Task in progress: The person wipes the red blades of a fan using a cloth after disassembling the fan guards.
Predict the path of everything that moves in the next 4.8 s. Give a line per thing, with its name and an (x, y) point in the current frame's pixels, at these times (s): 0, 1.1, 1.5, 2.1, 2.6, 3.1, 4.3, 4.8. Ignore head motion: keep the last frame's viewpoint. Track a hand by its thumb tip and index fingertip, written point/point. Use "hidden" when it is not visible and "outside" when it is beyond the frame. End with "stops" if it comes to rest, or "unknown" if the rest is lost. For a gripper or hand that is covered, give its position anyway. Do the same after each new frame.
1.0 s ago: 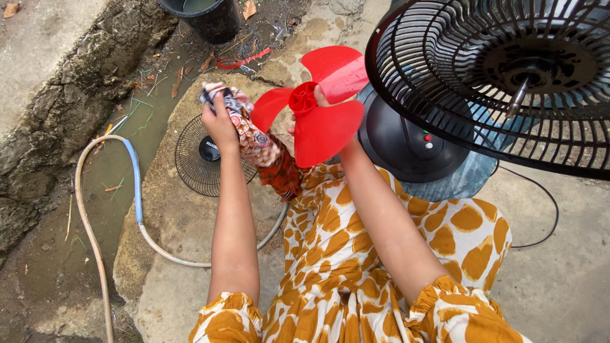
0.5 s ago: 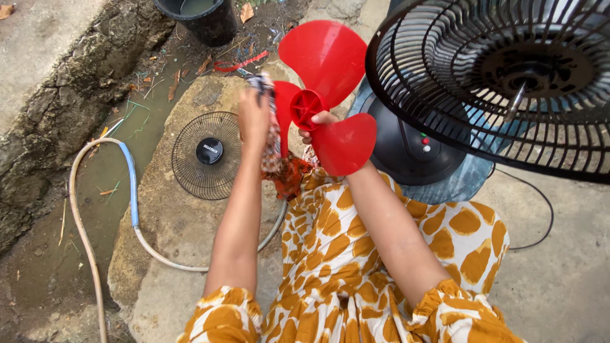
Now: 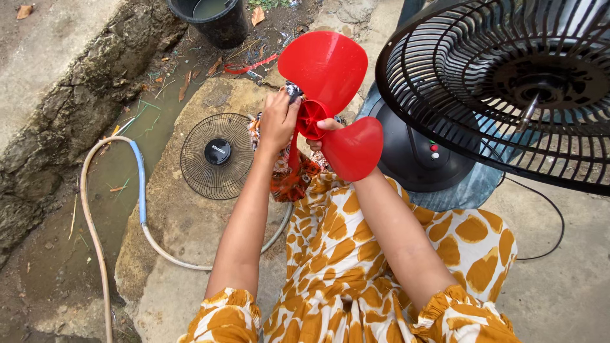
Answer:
red three-blade fan propeller: (313, 117) (311, 106) (325, 113) (314, 134) (320, 133) (315, 133) (317, 127) (317, 120)
patterned cloth: (283, 157) (236, 148) (264, 151) (286, 129) (299, 137) (292, 133) (296, 157) (307, 142)
left hand: (293, 100)/(293, 103) (194, 98)/(201, 95) (241, 108)/(242, 111) (291, 82)/(286, 79) (313, 103)/(307, 95) (300, 83)/(295, 80) (296, 122)/(304, 122) (323, 141)/(320, 122)
right hand: (321, 124)/(306, 122) (343, 97)/(315, 97) (342, 100)/(328, 102) (320, 116)/(322, 108) (321, 117)/(314, 116) (325, 113)/(322, 112) (325, 112)/(321, 114) (325, 104)/(324, 106)

